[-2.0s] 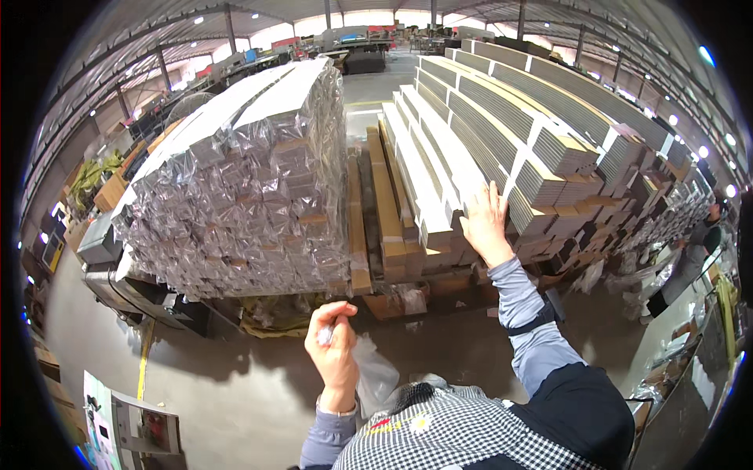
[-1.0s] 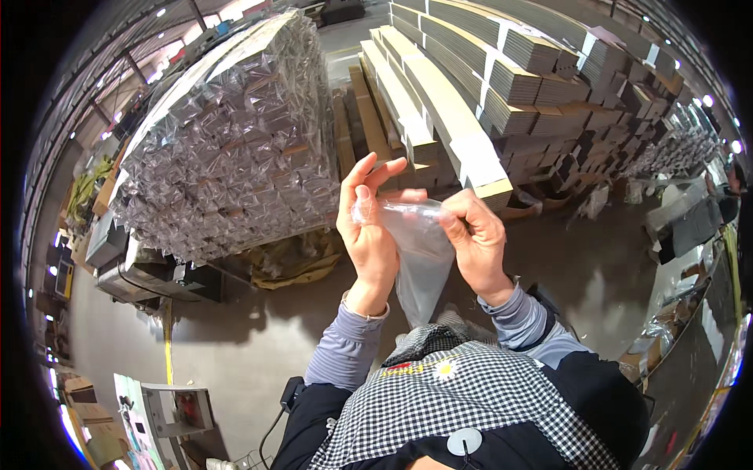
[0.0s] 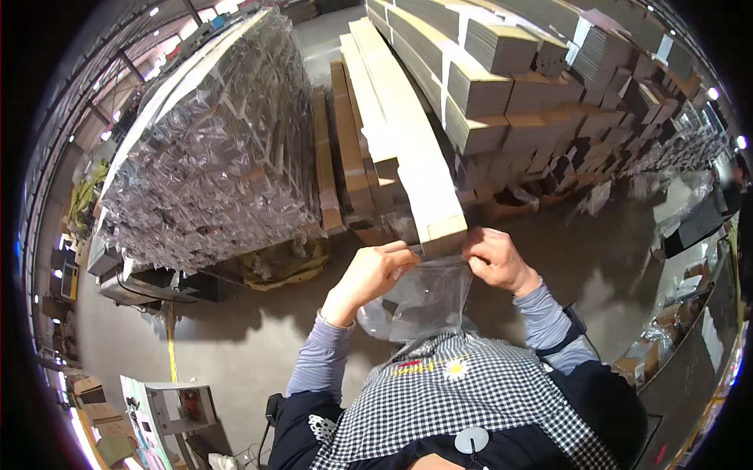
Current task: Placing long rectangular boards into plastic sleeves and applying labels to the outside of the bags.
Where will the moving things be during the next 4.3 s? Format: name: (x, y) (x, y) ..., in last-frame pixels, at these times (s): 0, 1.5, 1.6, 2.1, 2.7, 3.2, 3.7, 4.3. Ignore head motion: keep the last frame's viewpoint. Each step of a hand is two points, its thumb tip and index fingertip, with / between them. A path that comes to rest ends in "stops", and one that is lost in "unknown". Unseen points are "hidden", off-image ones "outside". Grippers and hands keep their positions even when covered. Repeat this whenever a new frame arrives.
long strapped bundle of boards: (412, 135) (414, 127) (415, 129) (429, 117) (390, 270) (362, 302) (328, 150) (319, 155)
bunch of clear plastic sleeves: (418, 300) (419, 290) (424, 296) (377, 295) (374, 322) (308, 327) (284, 327) hidden
left hand: (408, 268)/(417, 260) (415, 199)/(419, 212) (418, 204)/(425, 221) (414, 269)/(405, 245) (373, 285)/(383, 274) (238, 289)/(251, 304) (271, 281)/(275, 271) (332, 270)/(334, 262)
right hand: (473, 258)/(475, 256) (475, 187)/(475, 200) (475, 192)/(477, 209) (445, 240)/(440, 238) (403, 256)/(405, 251) (386, 315)/(390, 272) (331, 205)/(350, 177) (324, 139)/(336, 138)

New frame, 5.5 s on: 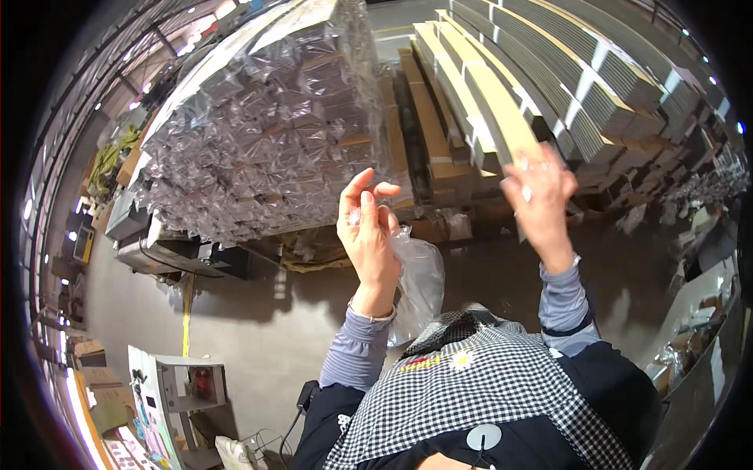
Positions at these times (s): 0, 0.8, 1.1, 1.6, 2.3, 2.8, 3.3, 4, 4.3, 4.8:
long strapped bundle of boards: (497, 100) (536, 126) (536, 126) (511, 103) (502, 115) (550, 121) (480, 269) (460, 306) (458, 303) (418, 148)
bunch of clear plastic sleeves: (416, 282) (521, 275) (512, 285) (497, 278) (450, 282) (447, 302) (436, 313) (438, 334) (415, 353) (374, 354)
left hand: (371, 190)/(374, 171) (507, 226)/(520, 238) (505, 273)/(507, 269) (521, 229)/(516, 230) (506, 205)/(508, 222) (495, 262)/(489, 232) (458, 278)/(456, 249) (447, 296)/(444, 267) (442, 310)/(438, 309) (363, 329)/(316, 277)
right hand: (513, 189)/(514, 167) (572, 262)/(565, 275) (555, 283)/(554, 282) (560, 219)/(556, 222) (539, 203)/(531, 213) (530, 234)/(524, 227) (488, 257)/(490, 257) (482, 286)/(482, 282) (477, 282)/(477, 269) (420, 307)/(413, 264)

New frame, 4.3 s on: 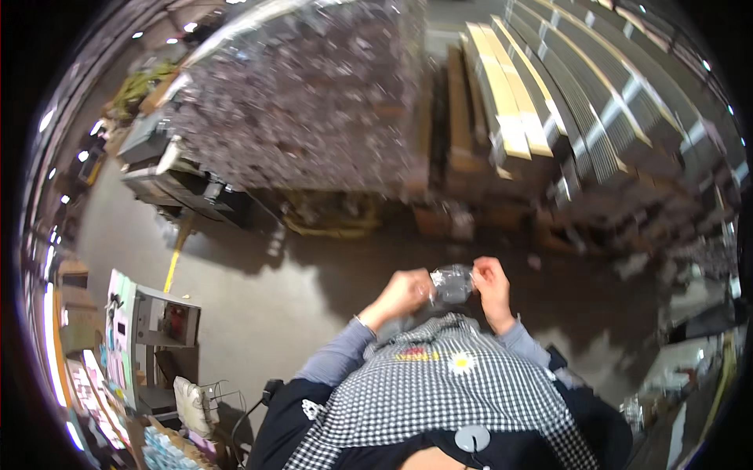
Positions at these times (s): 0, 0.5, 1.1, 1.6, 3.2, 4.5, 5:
long strapped bundle of boards: (452, 286) (450, 135) (194, 91) (156, 72) hidden hidden hidden
long strapped bundle of boards: (500, 88) (500, 88) (500, 88) (500, 88) (500, 88) (506, 96) (518, 134)
bunch of clear plastic sleeves: (398, 329) (365, 302) (291, 267) (170, 168) hidden (418, 248) (474, 246)
left hand: (433, 293)/(430, 293) (361, 275)/(332, 217) (255, 218)/(239, 200) (140, 61)/(145, 57) (174, 111)/(170, 106) (391, 159)/(392, 140) (462, 157)/(469, 143)
right hand: (473, 276)/(476, 265) (414, 284)/(418, 242) (456, 74)/(454, 68) (466, 61)/(471, 59) (427, 34)/(423, 25) (512, 174)/(517, 158) (490, 234)/(494, 237)

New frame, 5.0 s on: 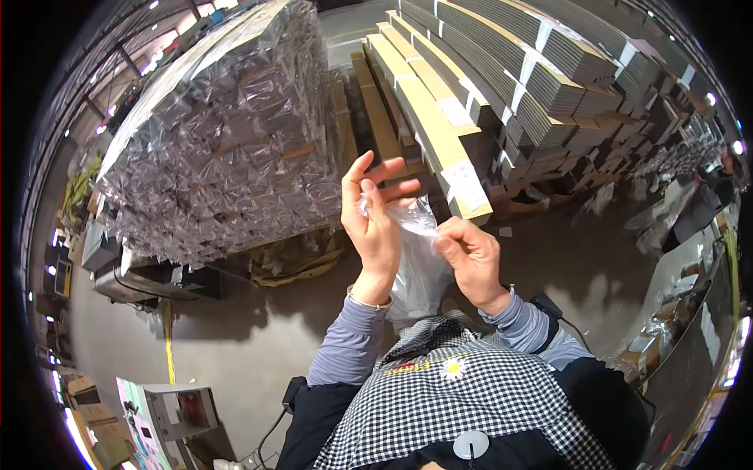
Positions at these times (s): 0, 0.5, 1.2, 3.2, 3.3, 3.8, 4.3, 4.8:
long strapped bundle of boards: (426, 117) (426, 117) (426, 117) (417, 118) (410, 105) (433, 223) (422, 244) (367, 122)
bunch of clear plastic sleeves: (418, 264) (431, 240) (467, 261) (403, 281) (401, 281) (370, 301) (392, 309) (356, 293)
left hand: (370, 177)/(374, 156) (393, 171)/(414, 165) (438, 235)/(441, 251) (441, 224)/(435, 207) (435, 237)/(430, 219) (412, 253)/(400, 224) (410, 255)/(405, 267) (309, 232)/(306, 222)
right hand: (431, 243)/(438, 243) (471, 177)/(470, 180) (509, 234)/(509, 245) (473, 203)/(458, 205) (468, 222)/(457, 223) (444, 219)/(440, 216) (436, 262)/(444, 227) (387, 236)/(398, 205)

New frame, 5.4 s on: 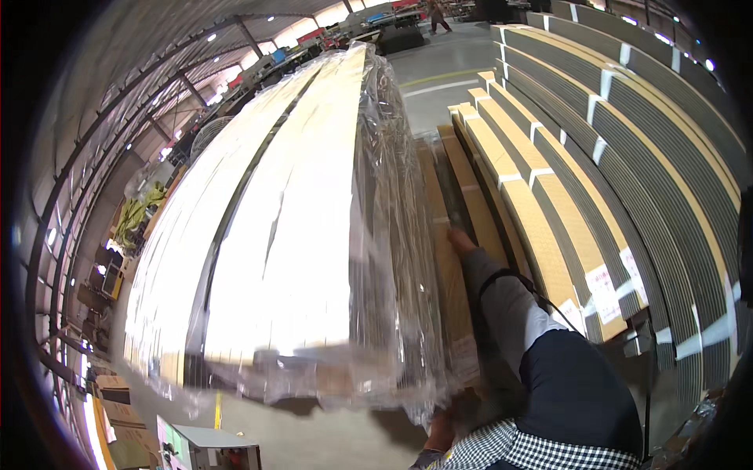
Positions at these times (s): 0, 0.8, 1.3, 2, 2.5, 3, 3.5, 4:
long strapped bundle of boards: (527, 217) (527, 217) (546, 270) (575, 333) stops
bunch of clear plastic sleeves: hidden hidden outside outside outside (535, 461) (522, 442) (521, 432)
left hand: (455, 412)/(452, 401) (435, 404)/(433, 395) (436, 469)/(437, 444) (535, 466)/(526, 444) (540, 464)/(541, 468) (525, 454)/(528, 449) (539, 417)/(536, 416) (550, 407)/(548, 405)
right hand: (442, 228)/(443, 228) (467, 306)/(478, 282) (562, 384)/(563, 364) (566, 457)/(562, 454) (595, 460)/(589, 467) (576, 442)/(576, 440) (576, 392)/(576, 390) (576, 376)/(581, 369)

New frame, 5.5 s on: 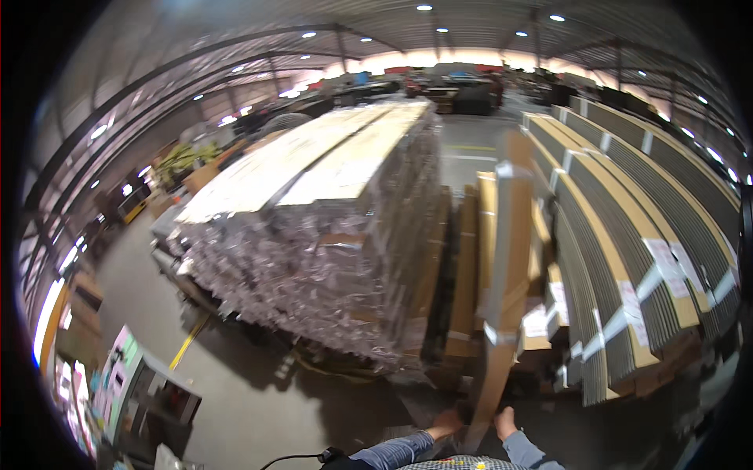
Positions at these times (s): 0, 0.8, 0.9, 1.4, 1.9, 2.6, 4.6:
long strapped bundle of boards: (506, 282) (450, 429) (445, 430) (424, 392) (436, 388) stops
bunch of clear plastic sleeves: hidden (385, 444) (398, 459) (360, 465) (330, 466) (350, 462) (396, 437)
clear plastic sleeve: (475, 429) (457, 418) (452, 422) (420, 381) (284, 403) (350, 443) hidden
left hand: (460, 418)/(459, 405) (439, 430)/(449, 419) (436, 436)/(437, 429) (376, 433)/(366, 428) (293, 425)/(309, 413) (321, 429)/(327, 418) (413, 418)/(403, 402)
right hand: (495, 409)/(493, 407) (481, 408)/(482, 406) (473, 419)/(481, 408) (438, 398)/(448, 383) (353, 442)/(344, 416) (381, 450)/(359, 422) (436, 411)/(449, 388)

